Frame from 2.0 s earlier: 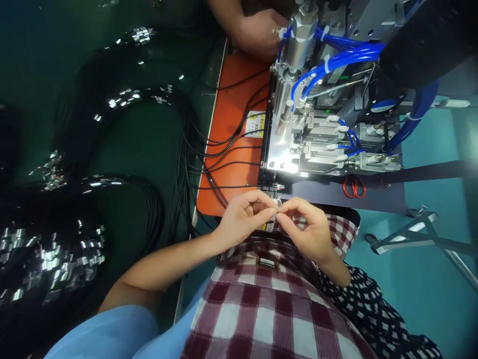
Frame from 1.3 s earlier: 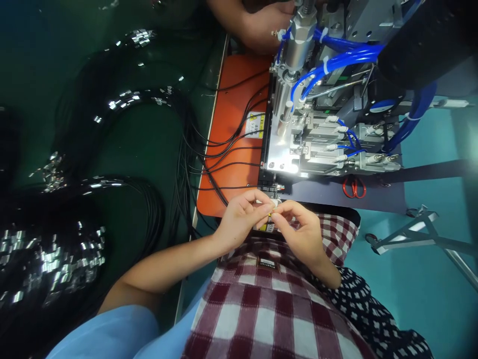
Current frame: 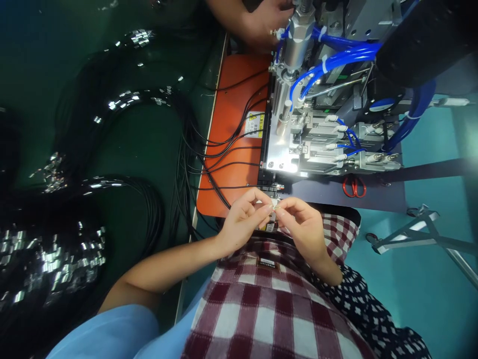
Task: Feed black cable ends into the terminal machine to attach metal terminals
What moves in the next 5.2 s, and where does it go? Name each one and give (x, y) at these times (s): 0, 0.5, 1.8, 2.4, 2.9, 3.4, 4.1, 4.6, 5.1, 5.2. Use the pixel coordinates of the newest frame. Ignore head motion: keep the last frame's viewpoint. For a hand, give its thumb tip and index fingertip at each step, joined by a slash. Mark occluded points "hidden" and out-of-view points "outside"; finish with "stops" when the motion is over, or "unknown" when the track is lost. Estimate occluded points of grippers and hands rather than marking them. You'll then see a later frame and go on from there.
black cable: (272, 208) (275, 209) (275, 208) (275, 208) (276, 208) (277, 211) (278, 228) (268, 227) stops
left hand: (274, 206)/(270, 208) (280, 212)/(277, 210) (279, 207)/(274, 204) (281, 209)/(274, 210) (281, 210)/(275, 213) (280, 213)/(276, 217) (273, 236)/(278, 236) (222, 245)/(225, 245) (219, 241)/(216, 246) (221, 238)/(226, 238)
right hand: (276, 209)/(276, 213) (276, 211)/(276, 215) (279, 209)/(278, 216) (280, 208)/(280, 214) (286, 206)/(283, 204) (282, 207)/(281, 215) (305, 206)/(301, 203) (311, 206)/(309, 203) (310, 209)/(306, 206) (307, 211)/(303, 209)

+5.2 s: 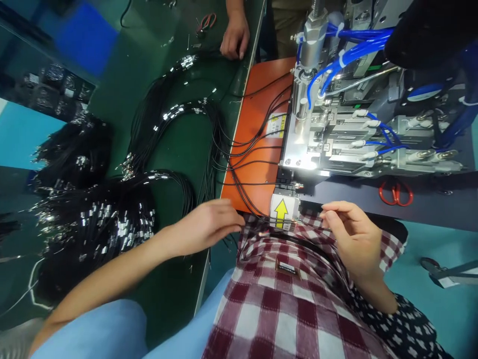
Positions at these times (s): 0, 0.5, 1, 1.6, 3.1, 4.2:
black cable: (240, 227) (281, 214) (296, 207) (291, 204) (283, 206) (292, 208)
left hand: (240, 228)/(244, 228) (277, 216)/(282, 214) (295, 208)/(301, 211) (296, 204)/(290, 206) (295, 210)/(294, 205) (295, 211)/(293, 215)
right hand: (327, 211)/(323, 209) (300, 209)/(298, 212) (309, 207)/(304, 207) (297, 207)/(296, 215) (296, 208)/(296, 212) (305, 202)/(297, 197)

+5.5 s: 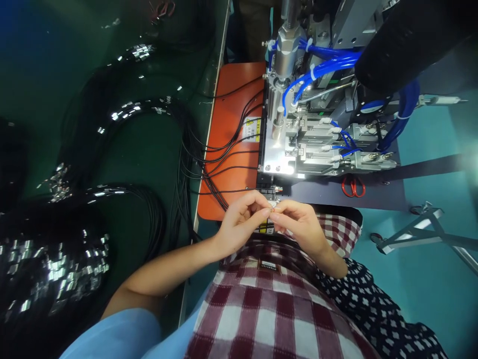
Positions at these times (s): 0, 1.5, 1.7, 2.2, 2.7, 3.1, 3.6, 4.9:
left hand: (274, 211)/(274, 213) (274, 207)/(266, 205) (276, 208)/(267, 204) (275, 207)/(272, 207) (274, 207)/(270, 208) (274, 206)/(270, 206) (276, 213)/(275, 210) (276, 208)/(271, 210)
right hand: (271, 214)/(274, 222) (278, 205)/(277, 208) (276, 204)/(278, 212) (282, 203)/(281, 210) (280, 203)/(280, 209) (276, 205)/(277, 212) (282, 208)/(283, 214) (280, 205)/(280, 213)

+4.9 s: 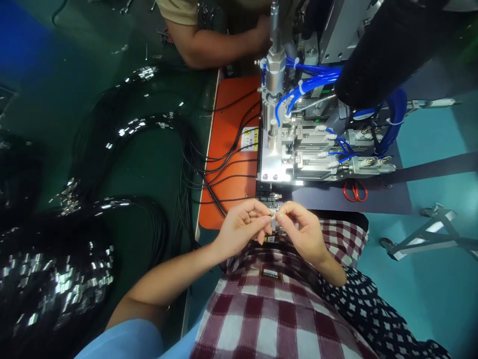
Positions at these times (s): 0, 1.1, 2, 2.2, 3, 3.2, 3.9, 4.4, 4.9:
right hand: (278, 213)/(279, 221) (282, 207)/(281, 213) (278, 214)/(277, 214) (278, 212)/(279, 219) (292, 201)/(292, 209) (291, 202)/(288, 208) (290, 208)/(282, 214) (284, 213)/(284, 220) (282, 215)/(283, 223)

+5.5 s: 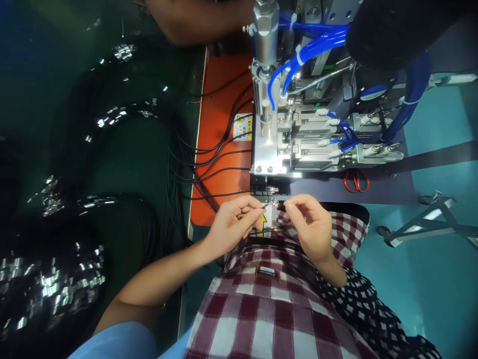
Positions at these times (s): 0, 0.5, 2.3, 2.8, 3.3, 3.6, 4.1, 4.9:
black cable: (265, 206) (266, 208) (260, 229) stops
black cable: hidden hidden hidden (195, 182) (166, 184) (229, 237) (259, 225) (255, 230)
left hand: (265, 209)/(262, 215) (266, 210)/(266, 217) (223, 190)/(230, 193) (180, 170)/(191, 172) (120, 162)/(137, 164) (239, 255)/(242, 240) (263, 231)/(266, 218) (256, 234)/(255, 230)
right hand: (288, 205)/(286, 209) (273, 209)/(273, 214) unknown

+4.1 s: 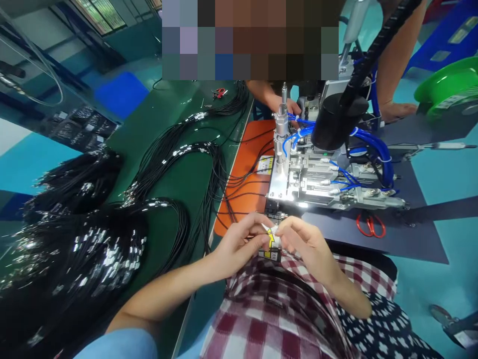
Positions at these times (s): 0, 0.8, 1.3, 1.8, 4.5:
black cable: (266, 232) (262, 235) (261, 234) (263, 227) (76, 102)
left hand: (268, 236)/(272, 229) (263, 240)/(263, 235) (261, 234)/(262, 231) (264, 227)/(262, 227) unknown
right hand: (281, 225)/(279, 239) (268, 234)/(269, 241) (267, 233)/(268, 238) (269, 226)/(270, 232) unknown

